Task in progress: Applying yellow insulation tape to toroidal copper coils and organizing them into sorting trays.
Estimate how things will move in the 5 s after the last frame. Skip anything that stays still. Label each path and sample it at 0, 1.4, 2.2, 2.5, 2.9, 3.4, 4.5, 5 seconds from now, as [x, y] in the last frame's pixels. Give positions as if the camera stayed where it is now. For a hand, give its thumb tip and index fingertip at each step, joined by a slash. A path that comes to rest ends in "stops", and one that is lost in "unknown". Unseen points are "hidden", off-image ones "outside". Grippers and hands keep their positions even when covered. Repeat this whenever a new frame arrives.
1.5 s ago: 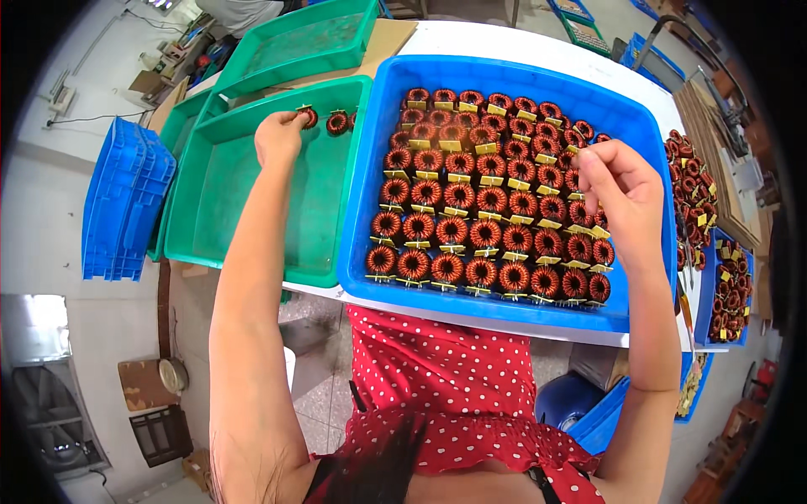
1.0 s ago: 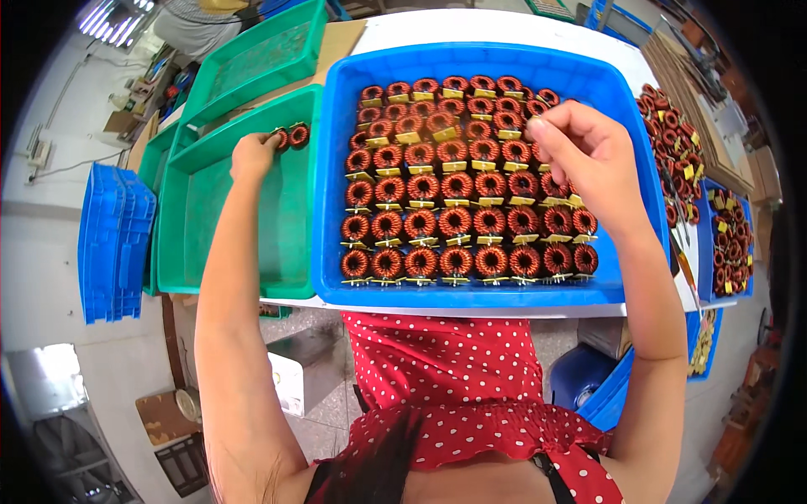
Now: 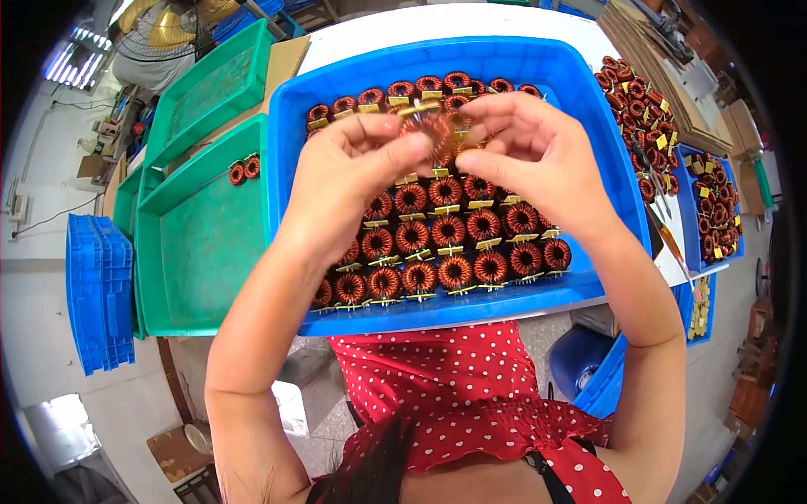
copper toroidal coil with yellow base: [426, 131] [445, 207] [425, 183] [421, 165] [432, 177] [220, 147] hidden hidden
left hand: [417, 141]/[401, 126] [425, 240]/[430, 175] [399, 173]/[441, 169] [399, 154]/[422, 157] [432, 170]/[429, 179] [229, 141]/[240, 138] [248, 135]/[242, 125] [337, 140]/[358, 125]
right hand: [466, 154]/[464, 126] [497, 157]/[501, 153] [485, 144]/[474, 128] [482, 138]/[467, 123] [460, 157]/[446, 153] [493, 110]/[472, 116] [477, 124]/[465, 132] [480, 127]/[468, 134]

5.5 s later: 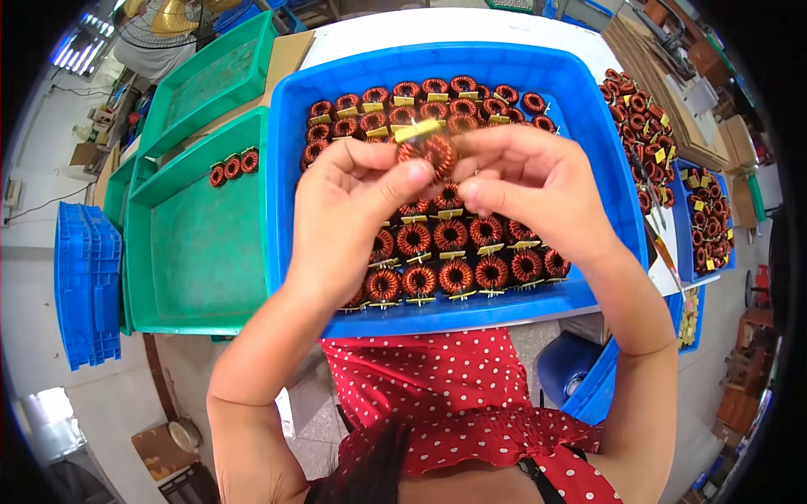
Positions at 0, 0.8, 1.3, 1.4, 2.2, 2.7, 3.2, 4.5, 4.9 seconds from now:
copper toroidal coil with yellow base: [427, 151] [450, 205] [455, 196] [452, 190] [180, 172] [212, 178] [204, 183] stops
left hand: [420, 162]/[398, 155] [453, 238]/[455, 168] [416, 184]/[454, 180] [418, 177]/[453, 177] [185, 168]/[191, 168] [211, 175]/[206, 179] [281, 140]/[300, 119] [430, 227]/[418, 173] [427, 237]/[443, 177]
right hand: [467, 187]/[457, 146] [465, 241]/[478, 209] [515, 138]/[494, 126] [515, 132]/[488, 122] [504, 145]/[488, 138] [493, 151]/[478, 145] [484, 156]/[467, 152] [466, 247]/[475, 198] [467, 249]/[475, 215]

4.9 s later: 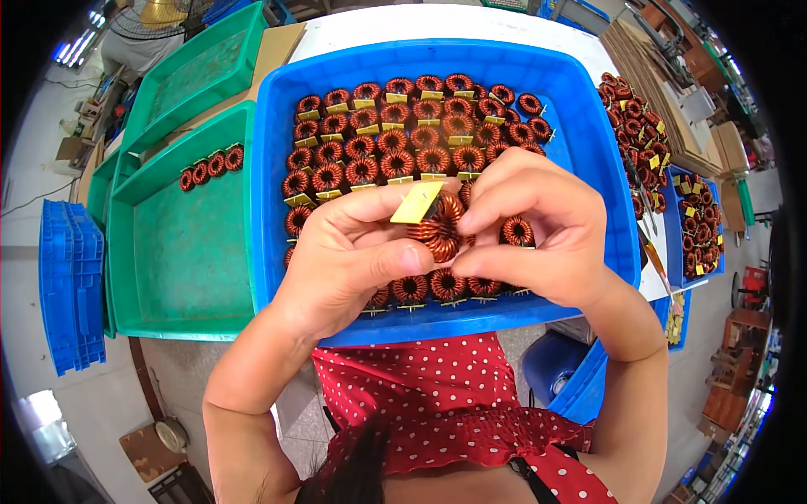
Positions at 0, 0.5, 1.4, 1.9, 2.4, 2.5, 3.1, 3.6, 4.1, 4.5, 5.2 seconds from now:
copper toroidal coil with yellow base: [436, 227] [436, 194] [180, 182] [175, 187] stops
copper toroidal coil with yellow base: hidden hidden hidden hidden hidden hidden [319, 121] [421, 172] [466, 172] [455, 199] [453, 221]
left hand: [424, 248]/[440, 182] [400, 184]/[432, 186] [180, 180]/[176, 179] [292, 126]/[302, 113] [328, 133]/[322, 113] [325, 132]/[319, 112] [334, 130]/[310, 120] [418, 199]/[450, 146] [450, 196]/[435, 149] [431, 207]/[423, 176] [468, 264]/[463, 167]
right hand: [464, 259]/[474, 225] [498, 158]/[474, 152] [489, 157]/[471, 161] [469, 166]/[454, 172] [447, 174]/[442, 174] [445, 175]/[442, 175] [448, 176]/[441, 175] [444, 197]/[437, 184] [480, 192]/[458, 171] [481, 229]/[464, 170] [457, 266]/[479, 223]

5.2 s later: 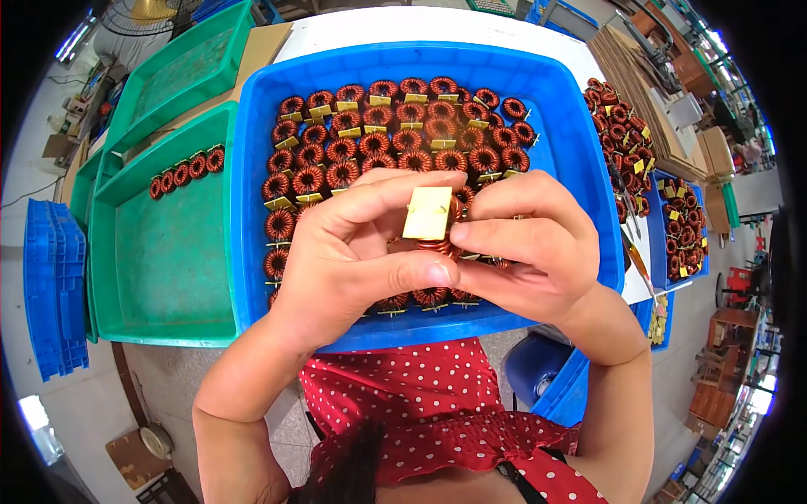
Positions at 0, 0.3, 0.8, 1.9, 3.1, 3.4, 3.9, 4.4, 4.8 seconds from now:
copper toroidal coil with yellow base: [436, 227] [445, 230] [435, 205] [146, 195] stops
copper toroidal coil with yellow base: hidden hidden hidden hidden [402, 168] [426, 195] [429, 228] [421, 248] [417, 259]
left hand: [451, 270]/[446, 171] [420, 239]/[437, 197] [403, 178]/[430, 182] [145, 189]/[140, 189] [385, 182]/[374, 165] [414, 217]/[384, 184] [431, 269]/[415, 188] [451, 302]/[389, 220] [456, 324]/[376, 234]
right hand: [440, 272]/[463, 229] [443, 286]/[482, 187] [468, 209]/[480, 176] [450, 186]/[460, 187] [443, 207]/[433, 161] [457, 229]/[453, 177] [442, 268]/[459, 223] [441, 303]/[419, 197] [446, 319]/[411, 212]

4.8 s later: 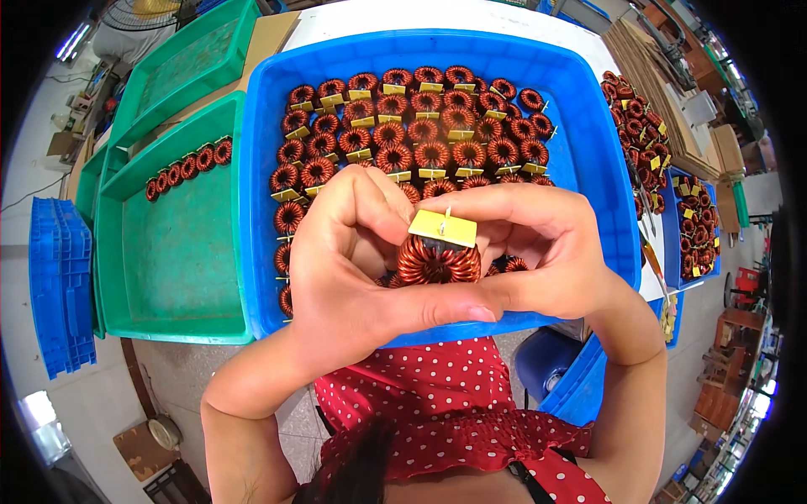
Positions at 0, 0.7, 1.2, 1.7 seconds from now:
copper toroidal coil with yellow base: [439, 257] [435, 227] [448, 247] [451, 254]
left hand: [478, 325]/[396, 230] [412, 237]/[466, 183] [416, 212]/[454, 223] [405, 224]/[456, 223]
right hand: [468, 320]/[432, 206] [514, 224]/[496, 161] [510, 182]/[499, 171] [495, 195]/[493, 188]

